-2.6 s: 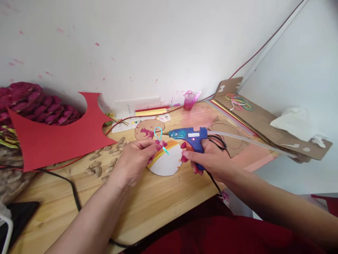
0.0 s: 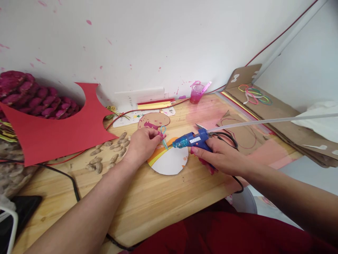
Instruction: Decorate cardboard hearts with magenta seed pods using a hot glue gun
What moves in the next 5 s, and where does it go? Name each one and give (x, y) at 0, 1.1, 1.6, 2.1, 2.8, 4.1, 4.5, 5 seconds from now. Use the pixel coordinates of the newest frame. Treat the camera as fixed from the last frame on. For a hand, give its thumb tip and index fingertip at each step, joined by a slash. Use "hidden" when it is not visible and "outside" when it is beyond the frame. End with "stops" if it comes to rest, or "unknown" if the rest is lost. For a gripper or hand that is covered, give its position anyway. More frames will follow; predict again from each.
left hand: (164, 135)/(160, 142) (163, 135)/(161, 140) (163, 136)/(161, 140) (163, 136)/(161, 139) (163, 136)/(161, 139) (161, 154)/(165, 140) stops

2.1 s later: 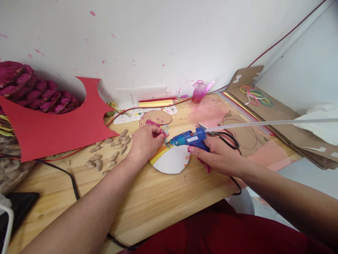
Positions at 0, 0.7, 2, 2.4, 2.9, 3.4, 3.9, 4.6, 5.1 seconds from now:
left hand: (165, 134)/(163, 138) (165, 135)/(163, 137) (163, 152)/(166, 139) (163, 152)/(165, 139) (163, 152)/(165, 141) (164, 152)/(165, 143) (163, 152)/(164, 144) (163, 152)/(167, 137) (163, 153)/(170, 134)

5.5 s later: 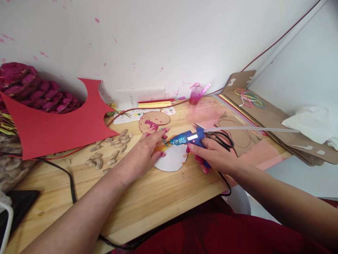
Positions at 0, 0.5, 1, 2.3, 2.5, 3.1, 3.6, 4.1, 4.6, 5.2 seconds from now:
right hand: (186, 145)/(196, 154) (186, 148)/(199, 160) (189, 148)/(201, 158) (189, 140)/(196, 147) (189, 141)/(197, 150) (188, 137)/(194, 145) (190, 143)/(197, 152) (190, 136)/(196, 143) (190, 139)/(198, 146) (192, 142)/(200, 153)

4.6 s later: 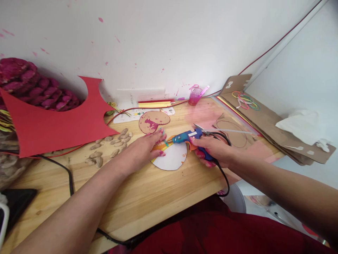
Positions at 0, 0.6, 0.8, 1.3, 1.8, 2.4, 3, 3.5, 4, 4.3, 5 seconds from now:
right hand: (190, 139)/(197, 146) (191, 142)/(199, 152) (192, 143)/(201, 155) (188, 136)/(193, 143) (191, 142)/(199, 150) (191, 138)/(197, 144) (192, 140)/(199, 147) (191, 138)/(198, 146) (191, 140)/(199, 148) (192, 142)/(200, 149) (191, 141)/(197, 147)

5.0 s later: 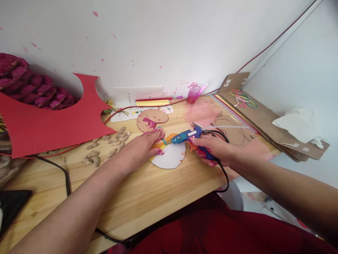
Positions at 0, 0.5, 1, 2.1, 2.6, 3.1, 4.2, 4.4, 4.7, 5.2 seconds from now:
blue hot glue gun: (191, 135) (191, 132) (191, 134) (192, 135) (189, 133) (207, 142) (221, 146) (216, 146) (200, 148) (235, 136)
left hand: (162, 150)/(164, 132) (163, 150)/(164, 132) (163, 150)/(164, 131) (162, 150)/(163, 131) (162, 150)/(163, 133) (159, 148)/(161, 131) (148, 134)/(148, 136) (148, 134)/(147, 135) (158, 146)/(155, 143) (156, 146)/(154, 142)
right hand: (190, 139)/(196, 145) (189, 135)/(196, 143) (189, 138)/(196, 144) (190, 140)/(195, 146) (187, 138)/(194, 144) (202, 146)/(206, 154) (208, 153)/(209, 156) (202, 151)/(206, 156) (193, 152)/(200, 163) (222, 142)/(224, 148)

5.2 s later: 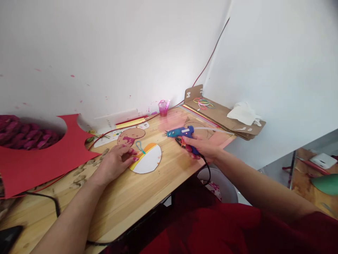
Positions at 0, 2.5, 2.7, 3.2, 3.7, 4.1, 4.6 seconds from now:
blue hot glue gun: (183, 133) hidden hidden (194, 128) stops
red paper sheet with cutouts: (48, 159) (68, 150) (35, 135) (31, 146) (40, 153) (5, 173) (16, 173)
yellow-green string: hidden hidden hidden (91, 136) (82, 122) (85, 121) (91, 135)
left hand: (136, 157)/(135, 154) (52, 153)/(52, 138) (19, 149)/(17, 131) (17, 156)/(12, 142) (23, 159)/(26, 144) (37, 144)/(42, 134) (87, 143)/(87, 142)
right hand: (181, 139)/(185, 144) (94, 174)/(98, 167) (112, 131)/(112, 132) (99, 137)/(102, 136) (92, 124)/(90, 123) (95, 119)/(90, 119) (95, 131)/(92, 130)

